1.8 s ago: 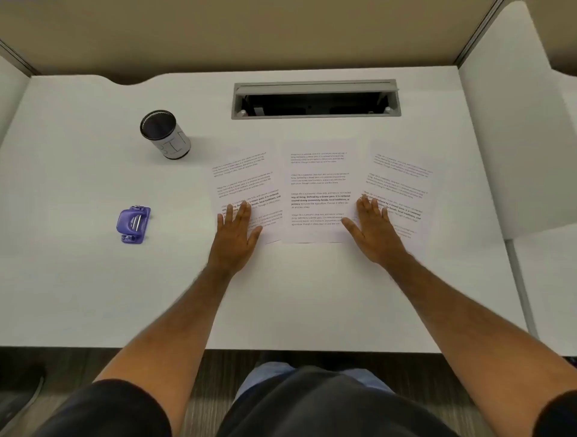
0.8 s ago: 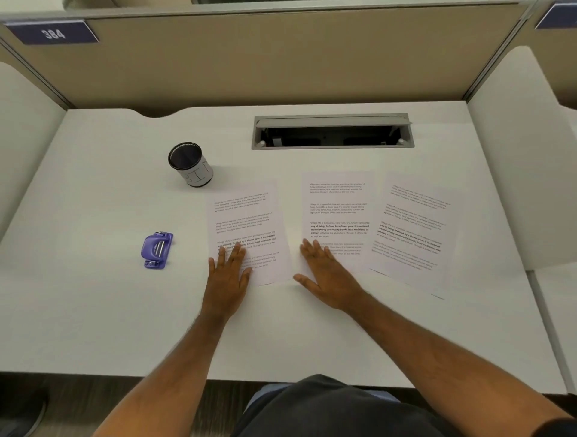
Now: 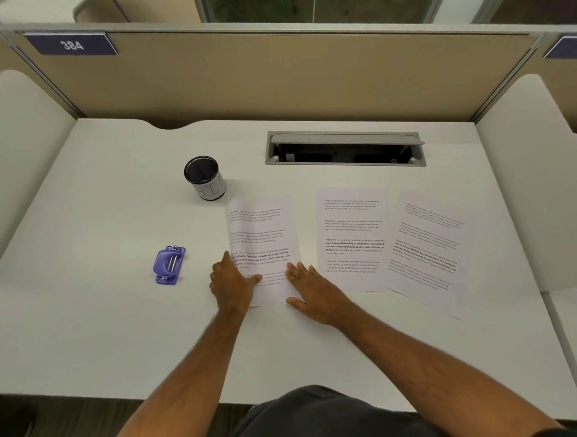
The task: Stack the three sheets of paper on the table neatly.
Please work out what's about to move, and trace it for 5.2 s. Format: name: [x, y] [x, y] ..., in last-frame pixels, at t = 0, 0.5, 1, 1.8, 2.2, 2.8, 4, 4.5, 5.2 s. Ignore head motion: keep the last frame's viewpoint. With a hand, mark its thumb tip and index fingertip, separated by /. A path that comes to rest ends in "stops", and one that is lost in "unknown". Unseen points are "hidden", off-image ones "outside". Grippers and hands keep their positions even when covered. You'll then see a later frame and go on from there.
printed paper sheet: [263, 249] [268, 247] [258, 263] [267, 261] [266, 294] hidden hidden hidden hidden
printed paper sheet: [352, 238] [352, 238] [352, 238] [341, 224] [293, 245] [297, 263] [324, 233] [311, 253] [304, 261]
left hand: [261, 276]/[228, 256] [260, 255]/[241, 248] [241, 275]/[232, 266] [252, 275]/[239, 263] [256, 268]/[256, 260] [273, 268]/[266, 255] [293, 233]/[284, 217] [288, 255]/[283, 245] [282, 262]/[277, 251]
right hand: [289, 295]/[288, 266] [292, 292]/[289, 267] [327, 279]/[344, 246] [334, 255]/[337, 243] [289, 281]/[292, 264] [315, 280]/[327, 255] [355, 224]/[364, 212] [381, 261]/[398, 245] [398, 270]/[408, 254]

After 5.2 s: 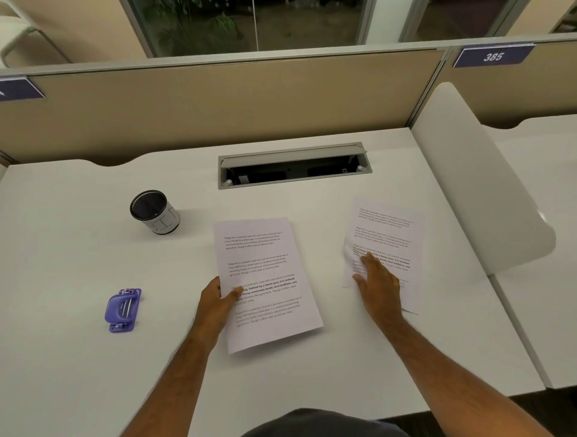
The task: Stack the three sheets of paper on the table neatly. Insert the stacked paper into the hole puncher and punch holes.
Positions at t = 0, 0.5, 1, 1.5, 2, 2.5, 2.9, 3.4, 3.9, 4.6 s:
printed paper sheet: [266, 282] [266, 286] [263, 345] hidden hidden hidden hidden hidden hidden hidden
printed paper sheet: [385, 252] [324, 251] [275, 279] [273, 290] [278, 231] [284, 237] [284, 238] [286, 244] [281, 246] [289, 257]
left hand: [241, 287]/[236, 277] [245, 289]/[240, 279] [234, 277]/[253, 279] [248, 293]/[244, 280] [241, 254]/[237, 235] [245, 236]/[243, 223] [246, 243]/[244, 228] [249, 254]/[249, 237] [239, 250]/[202, 219] [240, 258]/[238, 253]
right hand: [358, 276]/[366, 259] [320, 268]/[323, 253] [265, 313]/[264, 294] [306, 288]/[317, 267] [305, 228]/[308, 218] [312, 226]/[321, 210] [312, 232]/[323, 212] [310, 249]/[322, 225] [325, 238]/[319, 234] [343, 245]/[371, 208]

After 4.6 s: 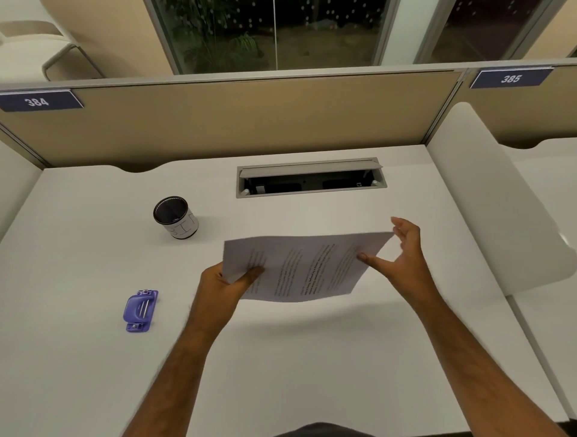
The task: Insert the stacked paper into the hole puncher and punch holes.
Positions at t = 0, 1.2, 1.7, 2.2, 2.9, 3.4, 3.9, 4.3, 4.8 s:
printed paper sheet: [305, 266] [310, 256] [310, 261] [309, 261] [314, 249] [309, 262] [309, 256] [309, 262] [295, 269]
left hand: [258, 264]/[257, 259] [261, 269]/[267, 258] [265, 278]/[271, 264] [261, 265]/[236, 237] [279, 252]/[281, 245] [280, 265]/[279, 252] [275, 264]/[277, 253] [271, 269]/[271, 257] [255, 261]/[233, 243]
right hand: [359, 256]/[387, 221] [351, 264]/[355, 257] [347, 277]/[351, 265] [366, 253]/[350, 247] [340, 256]/[351, 224] [329, 264]/[330, 254] [332, 262]/[334, 251] [329, 270]/[328, 261] [338, 265]/[332, 263]

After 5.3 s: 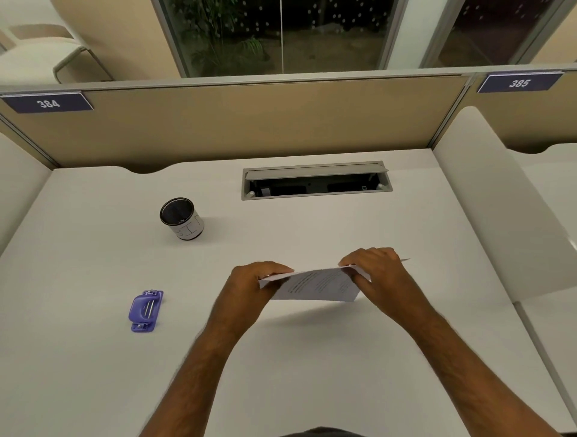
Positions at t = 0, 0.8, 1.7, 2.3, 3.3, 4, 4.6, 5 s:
printed paper sheet: [317, 282] [328, 255] [320, 266] [309, 285] [297, 302] [311, 287] [306, 282] [305, 282]
purple hole puncher: [145, 311] [145, 311] [145, 311] [145, 311] [145, 311] [145, 311] [146, 310] [162, 301]
left hand: [282, 277]/[295, 273] [269, 266]/[272, 255] [270, 279]/[278, 265] [261, 277]/[269, 275] [267, 313]/[268, 303] [177, 300]/[176, 291] [142, 301]/[145, 294] [157, 292]/[157, 285]
right hand: [348, 272]/[343, 269] [364, 262]/[369, 255] [359, 276]/[361, 265] [359, 278]/[358, 270] [323, 308]/[316, 301] [340, 287]/[338, 280] [334, 281]/[332, 276] [334, 282]/[331, 278]

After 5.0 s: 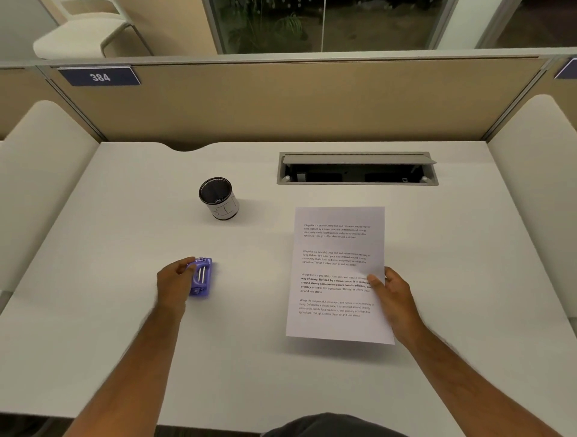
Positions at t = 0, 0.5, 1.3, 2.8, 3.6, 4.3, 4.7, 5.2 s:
purple hole puncher: [199, 277] [267, 268] [294, 269] [294, 267] stops
left hand: [194, 267]/[193, 261] [261, 259]/[261, 251] [291, 260]/[290, 254] [283, 237]/[281, 240] [274, 246]/[283, 241] [276, 247]/[283, 242] [282, 236]/[282, 239] [282, 229]/[283, 238]
right hand: [370, 276]/[368, 272] [375, 275]/[374, 271] [375, 273]/[373, 269] [359, 270]/[357, 267] stops

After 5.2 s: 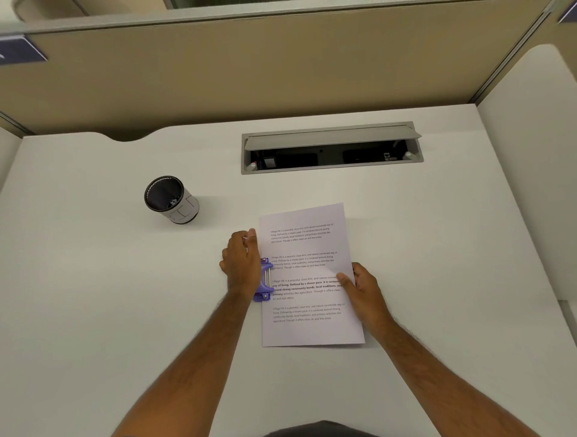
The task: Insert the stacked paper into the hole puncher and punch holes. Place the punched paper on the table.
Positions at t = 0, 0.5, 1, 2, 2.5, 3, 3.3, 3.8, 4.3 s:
printed paper sheet: [308, 277] [310, 278] [323, 274] [350, 289] [344, 289] [334, 271] [366, 263] [363, 277] [362, 279]
purple hole puncher: [264, 279] [262, 282] [258, 280] [158, 321] [149, 330] stops
left hand: [249, 233]/[251, 241] [255, 273]/[252, 269] [247, 267]/[243, 260] [153, 308]/[154, 299] [152, 304]/[145, 292] [294, 273]/[296, 264] [314, 269]/[316, 263] [315, 275]/[322, 264] [312, 279]/[320, 268]
right hand: [338, 272]/[337, 270] [340, 273]/[338, 271] [354, 271]/[352, 267] [383, 290]/[381, 286] [377, 290]/[376, 284] [378, 281]/[376, 270] [406, 270]/[414, 261] [398, 281]/[401, 274] [393, 286]/[395, 278]

